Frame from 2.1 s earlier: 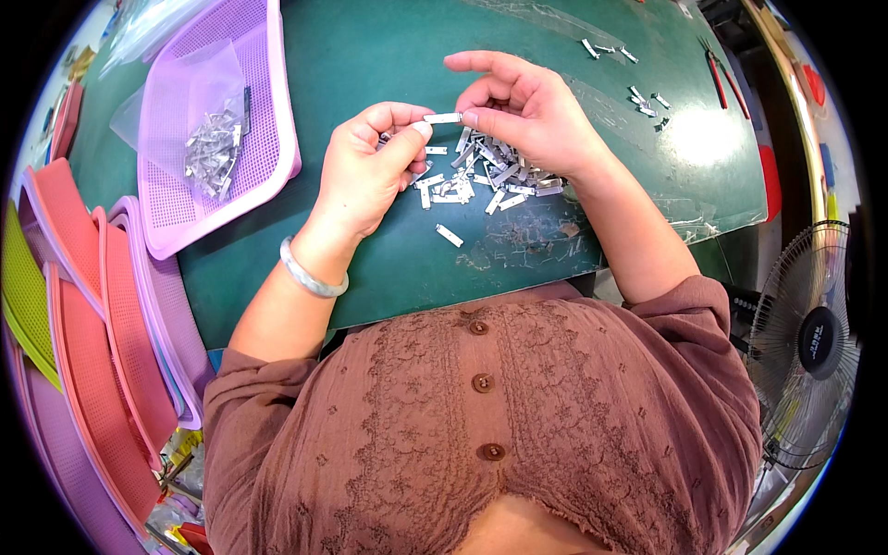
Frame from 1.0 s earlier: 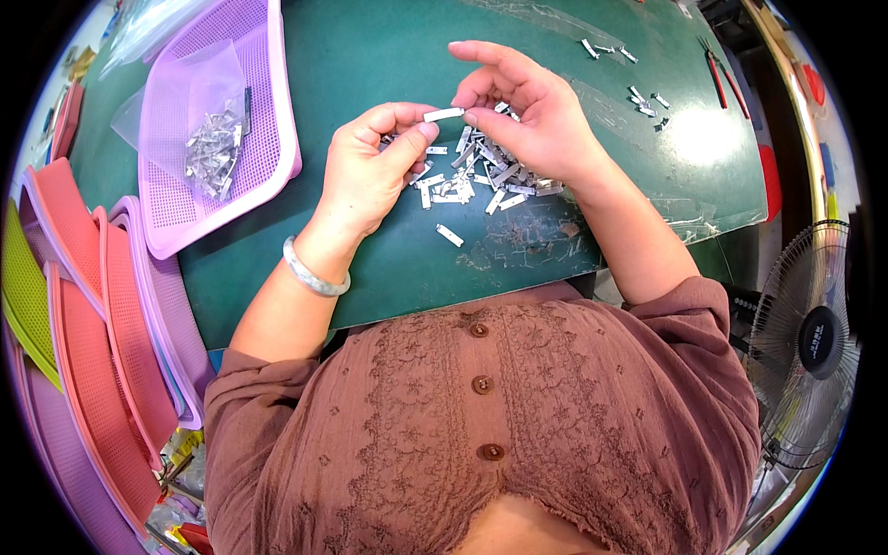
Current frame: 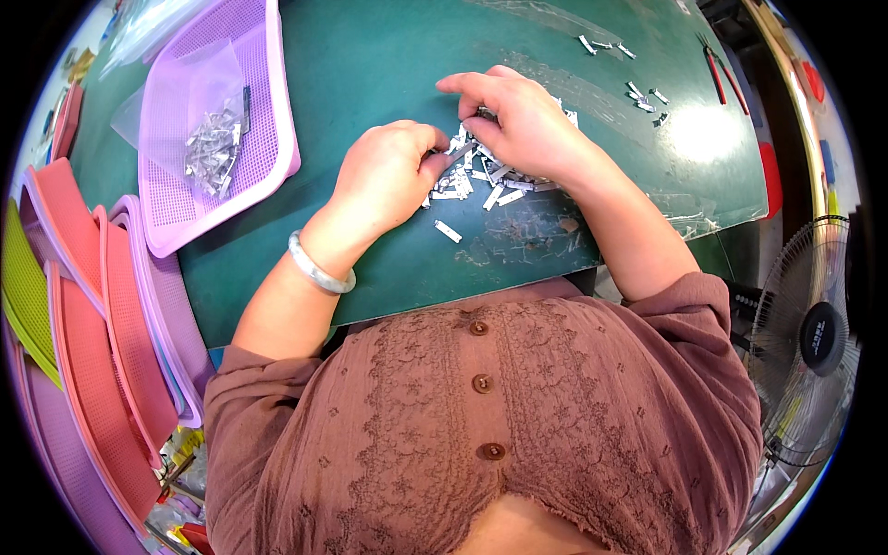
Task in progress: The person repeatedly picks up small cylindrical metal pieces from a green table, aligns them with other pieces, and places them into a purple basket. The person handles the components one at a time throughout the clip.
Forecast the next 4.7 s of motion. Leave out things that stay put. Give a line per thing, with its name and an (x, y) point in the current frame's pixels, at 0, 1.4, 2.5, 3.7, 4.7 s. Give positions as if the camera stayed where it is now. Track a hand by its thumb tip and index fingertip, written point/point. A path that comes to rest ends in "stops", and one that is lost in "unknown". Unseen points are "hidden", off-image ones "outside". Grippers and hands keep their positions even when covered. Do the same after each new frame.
handful of metal clips: hidden (402, 133) hidden (406, 154) (395, 132)
left hand: (444, 158)/(442, 143) (434, 129)/(434, 134) (439, 175)/(436, 165) (416, 112)/(438, 114) (434, 119)/(442, 123)
right hand: (475, 117)/(449, 90) (479, 133)/(437, 103) (474, 136)/(428, 111) (478, 114)/(445, 58) (470, 110)/(452, 55)

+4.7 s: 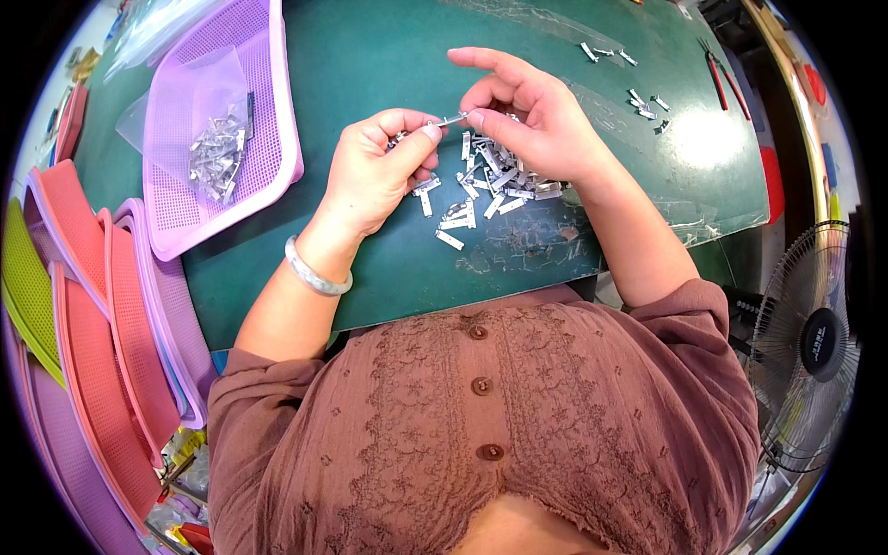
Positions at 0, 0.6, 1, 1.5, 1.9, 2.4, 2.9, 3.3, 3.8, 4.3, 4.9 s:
handful of metal clips: (398, 140) (398, 142) (395, 140) (397, 141) (409, 168) (276, 138) hidden hidden hidden hidden hidden
left hand: (437, 128)/(444, 132) (441, 134)/(443, 130) (438, 133)/(441, 125) (442, 132)/(442, 123) (420, 126)/(432, 123) (286, 73)/(307, 60) (188, 64)/(190, 65) (188, 80)/(195, 76) (185, 104)/(178, 108) (206, 119)/(211, 119) (477, 133)/(456, 110)
right hand: (472, 119)/(454, 64) (476, 113)/(457, 52) (474, 118)/(461, 52) (473, 118)/(458, 51) (477, 131)/(451, 85) (481, 139)/(445, 113) (480, 139)/(444, 113) (480, 138)/(444, 111) (482, 127)/(448, 98) (481, 109)/(456, 69) (477, 102)/(463, 58)

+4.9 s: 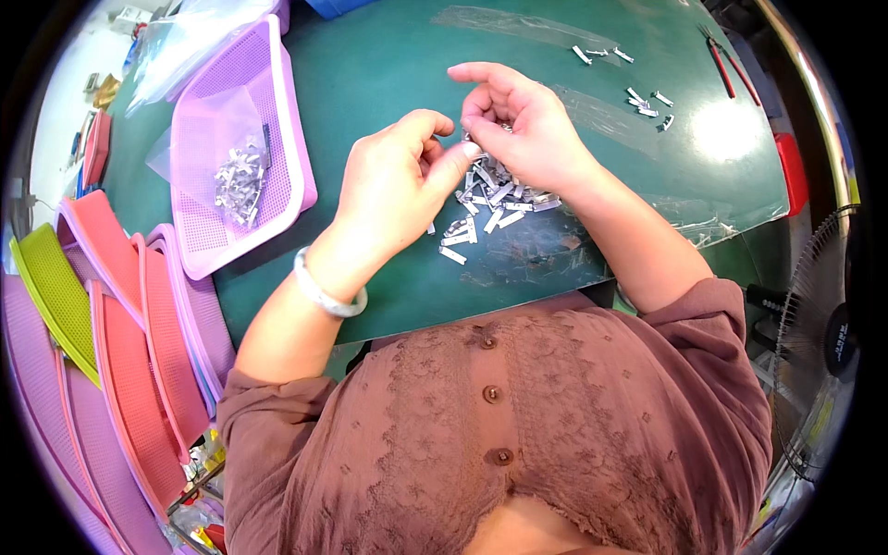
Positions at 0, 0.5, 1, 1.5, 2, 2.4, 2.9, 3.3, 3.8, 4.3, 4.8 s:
small metal clip: (468, 139) (448, 126) (450, 130) (452, 131) (450, 125) (448, 130) (432, 149) (419, 184) (422, 188) (424, 185) (425, 181)
small metal clip: hidden hidden hidden hidden hidden hidden (470, 140) (470, 140) (465, 146) (468, 142) (452, 134)
left hand: (468, 152)/(448, 132) (429, 126)/(444, 130) (427, 128)/(449, 133) unknown
right hand: (470, 122)/(453, 79) (472, 118)/(456, 82) (473, 120)/(457, 82) (474, 121)/(460, 81) (474, 124)/(459, 73) (476, 125)/(455, 67) (502, 128)/(466, 94) (512, 141)/(463, 112) (495, 149)/(448, 121) (474, 115)/(463, 76) (477, 111)/(460, 77)

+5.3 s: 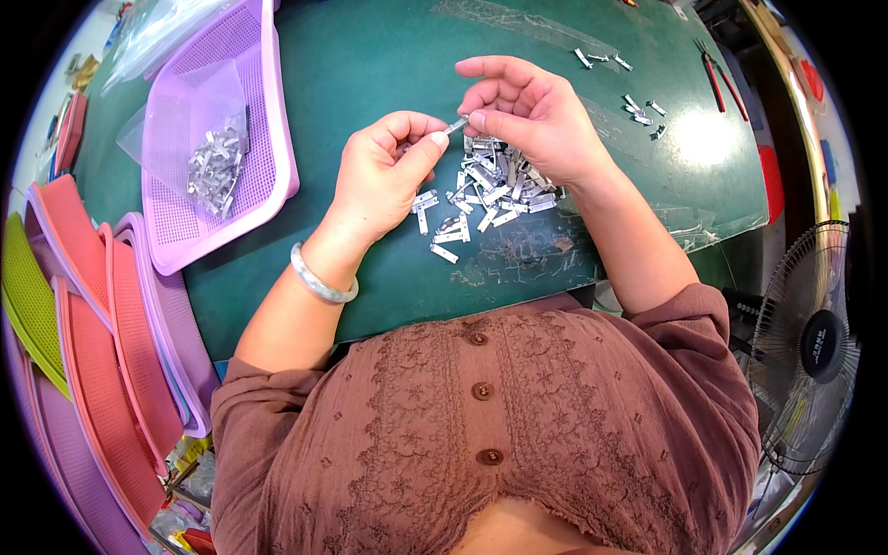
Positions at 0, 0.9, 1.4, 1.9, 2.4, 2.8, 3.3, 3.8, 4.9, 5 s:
small metal clip: (455, 125) (450, 126) (451, 125) (415, 146) hidden hidden hidden hidden hidden hidden
small metal clip: hidden hidden hidden hidden hidden (449, 142) (438, 122) (447, 121) stops
left hand: (444, 137)/(446, 135) (425, 129)/(442, 120) (435, 134)/(443, 112) (399, 122)/(417, 123) (433, 137)/(446, 134) (440, 133)/(448, 134) (430, 122)/(433, 118) (430, 125)/(440, 129) (436, 137)/(443, 123) unknown
right hand: (475, 118)/(459, 71) (475, 122)/(455, 66) (475, 123)/(458, 64) (481, 125)/(454, 90) (475, 123)/(446, 79) (466, 117)/(444, 65) (464, 125)/(447, 72) (470, 119)/(458, 68) (476, 119)/(459, 57) (475, 119)/(460, 58)

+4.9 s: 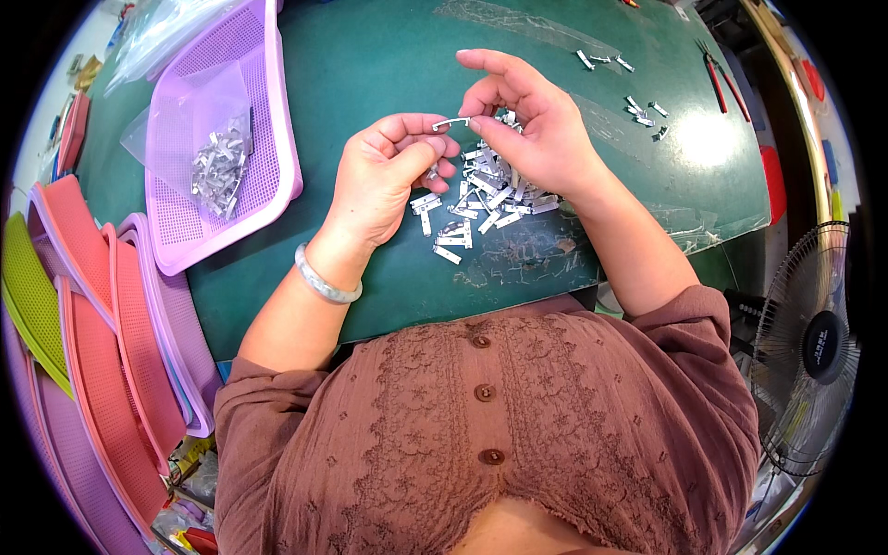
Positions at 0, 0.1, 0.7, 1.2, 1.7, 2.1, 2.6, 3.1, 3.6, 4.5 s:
small metal clip: (451, 122) (451, 122) (462, 104) (588, 71) stops
right hand: (478, 121)/(462, 59) (478, 120)/(463, 61) (495, 100)/(484, 47) (605, 71)/(590, 43) (525, 108)/(494, 74) (481, 125)/(454, 82) (462, 133)/(444, 92) (469, 118)/(453, 79) stops

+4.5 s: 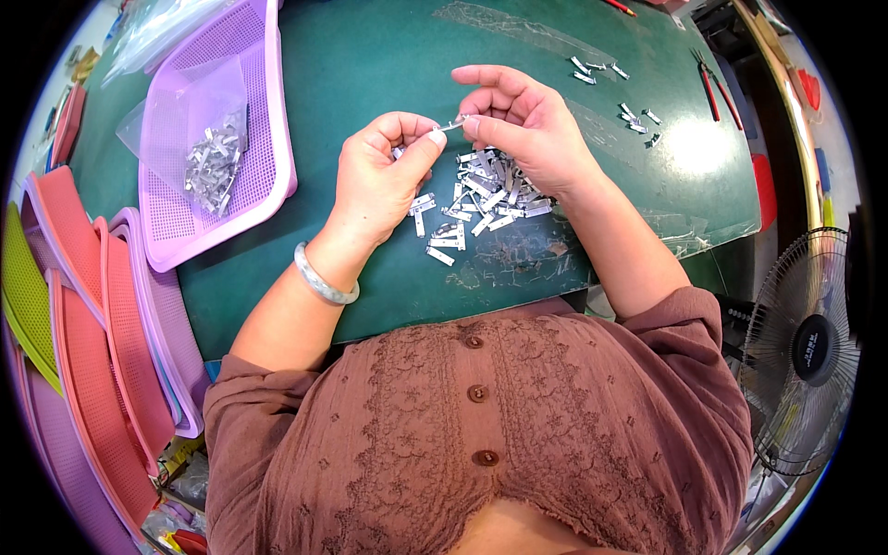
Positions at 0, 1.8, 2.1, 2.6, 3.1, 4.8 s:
left hand: (440, 137)/(440, 133) (437, 136)/(435, 127) (435, 134)/(432, 125) (434, 137)/(431, 124) (438, 138)/(433, 126) (458, 162)/(443, 151)
right hand: (470, 121)/(455, 77) (481, 115)/(471, 62) (482, 117)/(469, 62) (480, 116)/(467, 62) (478, 116)/(467, 62) (479, 120)/(466, 72)

